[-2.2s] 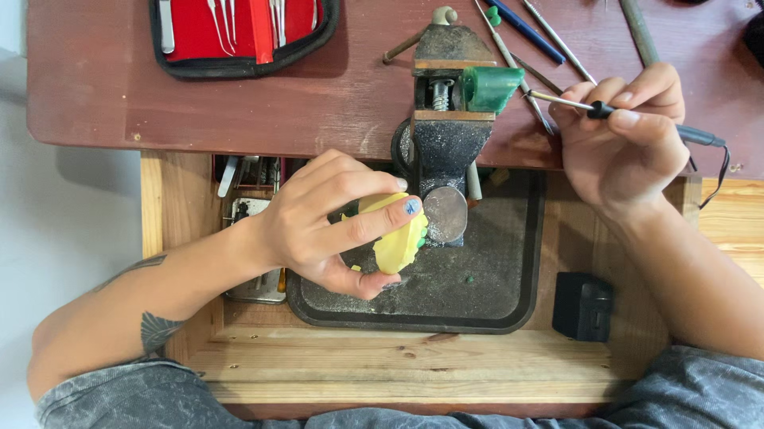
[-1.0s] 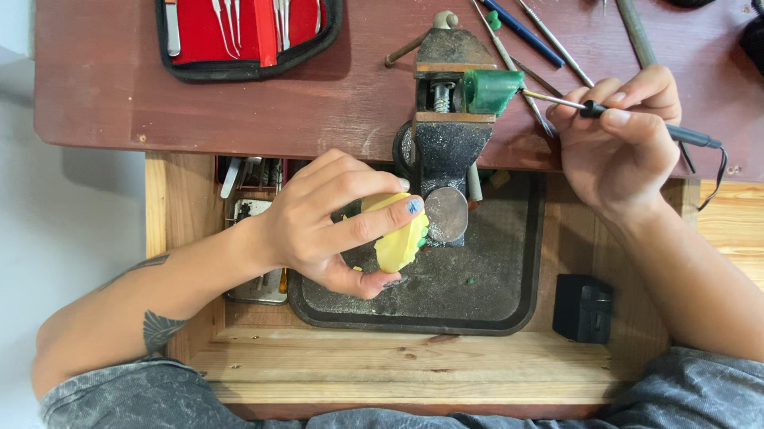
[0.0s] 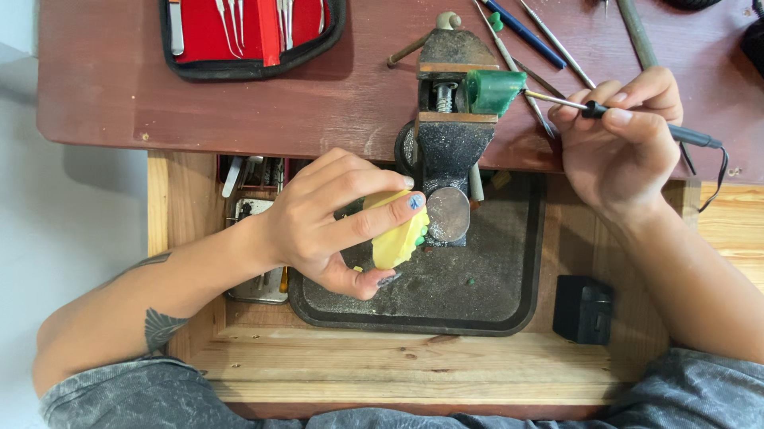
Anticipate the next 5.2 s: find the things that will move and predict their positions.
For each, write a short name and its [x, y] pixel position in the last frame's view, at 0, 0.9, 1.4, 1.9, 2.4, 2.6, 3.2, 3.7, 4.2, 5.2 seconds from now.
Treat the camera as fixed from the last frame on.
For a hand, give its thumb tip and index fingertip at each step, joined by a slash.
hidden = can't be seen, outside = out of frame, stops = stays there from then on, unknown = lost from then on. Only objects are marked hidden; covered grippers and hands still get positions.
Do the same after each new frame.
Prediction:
yellow dental cast: [396, 231] [384, 237] stops
corded electric wax pen: [629, 118] [555, 252] [551, 242] [549, 240] [549, 239] [548, 238] [550, 237] [551, 234] stops
left hand: [390, 270]/[415, 205] [340, 285]/[413, 212] [341, 275]/[417, 211] [340, 274]/[416, 209] [341, 277]/[417, 211] [340, 280]/[417, 211] [337, 283]/[419, 212] [337, 282]/[419, 212] [343, 276]/[418, 212] [338, 284]/[419, 214]
right hand: [608, 120]/[620, 111] [533, 264]/[541, 248] [528, 252]/[536, 237] [526, 248]/[536, 237] [525, 248]/[537, 233] [526, 247]/[535, 234] [527, 245]/[535, 230] [527, 239]/[532, 225] stops

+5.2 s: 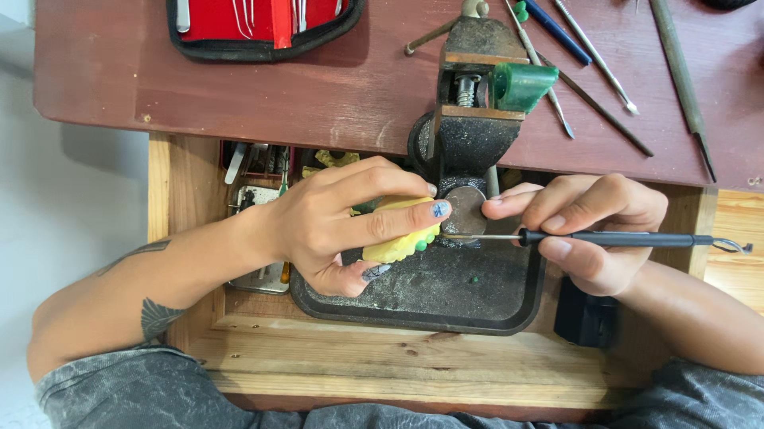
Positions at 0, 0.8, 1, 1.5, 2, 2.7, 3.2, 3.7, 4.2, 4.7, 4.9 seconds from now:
yellow dental cast: [401, 236] [427, 236] [429, 236] [433, 228] [432, 228] [433, 229] [433, 228] [434, 229] [430, 232] stops
corded electric wax pen: [578, 238] [585, 234] [584, 229] [578, 216] [577, 215] [578, 213] [577, 212] [586, 206] [666, 112] stops
left hand: [353, 286]/[439, 214] [422, 270]/[428, 231] [425, 274]/[429, 235] [438, 271]/[430, 222] [438, 269]/[429, 224] [439, 268]/[430, 222] [437, 267]/[429, 222] [436, 270]/[432, 223] [433, 281]/[437, 222] stops
right hand: [551, 243]/[557, 229] [561, 246]/[567, 232] [561, 240]/[569, 226] [561, 231]/[565, 214] [559, 231]/[564, 215] [559, 228]/[564, 212] [561, 226]/[566, 211] [568, 219]/[573, 202] [662, 119]/[666, 104] [650, 118]/[661, 104] [650, 120]/[657, 104]

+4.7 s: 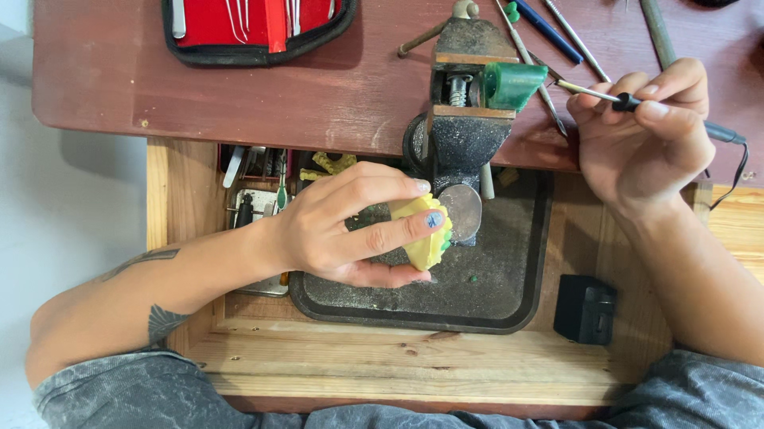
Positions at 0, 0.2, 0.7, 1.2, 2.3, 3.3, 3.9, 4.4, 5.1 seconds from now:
yellow dental cast: [423, 231] [422, 232] [416, 231] [416, 230] [420, 230] [384, 218] [401, 225] [405, 239] [405, 247]
corded electric wax pen: [652, 110] [650, 111] [650, 112] [650, 113] [645, 114] [645, 113] [635, 175] [579, 226] [568, 235]
left hand: [428, 278]/[433, 219] [426, 275]/[433, 221] [423, 265]/[431, 228] [422, 262]/[430, 234] [420, 254]/[427, 243] [349, 242]/[379, 206] [375, 216]/[416, 180] [405, 253]/[404, 206] [401, 245]/[404, 220]
right hand: [639, 114]/[650, 100] [639, 116]/[645, 100] [637, 119]/[646, 102] [637, 119]/[644, 103] [631, 117]/[641, 106] [630, 115]/[639, 105] [624, 188]/[634, 165] [563, 232]/[572, 218] [548, 243]/[560, 231]

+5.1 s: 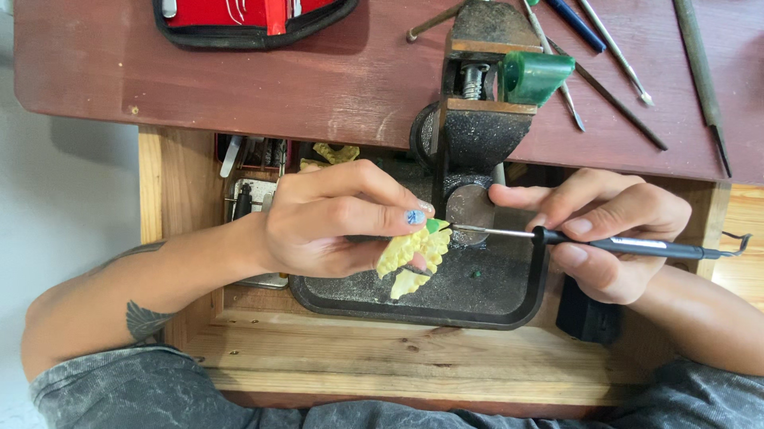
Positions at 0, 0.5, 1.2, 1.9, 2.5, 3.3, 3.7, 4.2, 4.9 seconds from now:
yellow dental cast: [414, 253] [414, 254] [414, 254] [410, 233] [409, 236] [405, 242] stops
corded electric wax pen: [587, 241] [587, 240] [591, 229] [662, 129] [658, 128] [589, 246] [585, 244] [584, 242] [586, 237]
left hand: [410, 249]/[414, 224] [411, 251]/[415, 226] [403, 251]/[412, 227] [393, 217]/[417, 206] [396, 221]/[412, 204] [383, 241]/[408, 224] [389, 241]/[409, 227] stops
right hand: [566, 248]/[580, 237] [564, 244]/[581, 234] [575, 235]/[583, 224] [649, 132]/[658, 118] [644, 129]/[656, 121] [571, 254]/[581, 240] [567, 250]/[581, 239] [565, 250]/[581, 236] [571, 244]/[580, 230]

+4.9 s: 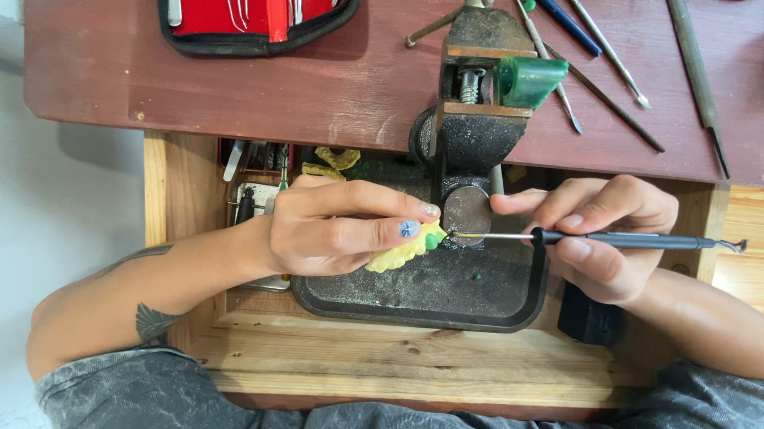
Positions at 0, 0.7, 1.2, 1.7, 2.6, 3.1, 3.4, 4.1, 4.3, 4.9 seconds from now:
yellow dental cast: [403, 247] [403, 248] [403, 248] [408, 258] [408, 262] stops
left hand: [392, 241]/[408, 232] [395, 243]/[407, 237] [393, 241]/[408, 235] [406, 258]/[402, 254] [408, 255]/[403, 261] [409, 259]/[403, 264] [408, 258]/[403, 265] [410, 258]/[402, 264] [407, 258]/[402, 264] [403, 259]/[402, 263]

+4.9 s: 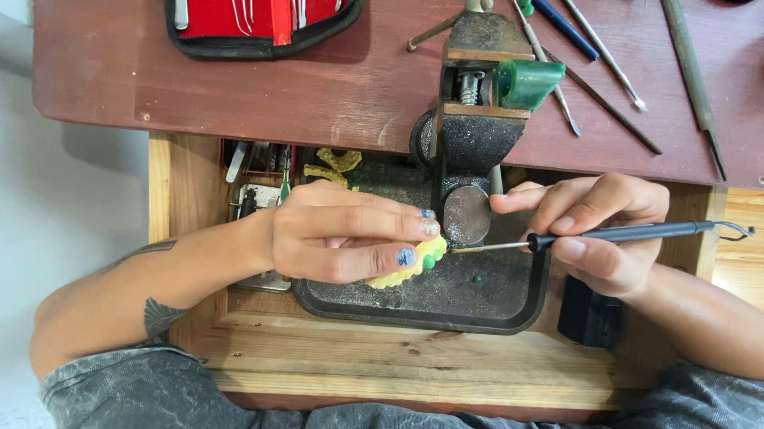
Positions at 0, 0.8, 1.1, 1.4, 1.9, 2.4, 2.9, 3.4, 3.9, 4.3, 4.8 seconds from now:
yellow dental cast: [408, 261] [404, 218] [415, 216] [417, 215] [421, 232] [420, 230] [419, 232] [416, 228] [412, 223] stops
corded electric wax pen: [583, 238] [658, 129] [656, 128] [656, 128] [657, 128] [656, 127] [642, 189] [590, 230] [583, 224] stops
left hand: [404, 256]/[403, 260] [395, 221]/[401, 171] [401, 223]/[416, 163] [404, 216]/[420, 151] [399, 232]/[421, 180] [402, 231]/[425, 179] [406, 231]/[432, 178] [403, 230]/[427, 179] [396, 222]/[428, 170] [396, 219]/[422, 172] [398, 222]/[421, 173]
right hand: [565, 246]/[572, 232] [650, 133]/[664, 123] [646, 128]/[658, 124] [647, 127]/[660, 123] [646, 125]/[662, 123] [645, 123]/[661, 123] [627, 192]/[644, 179] [573, 239]/[582, 227] [571, 234]/[581, 218] stops

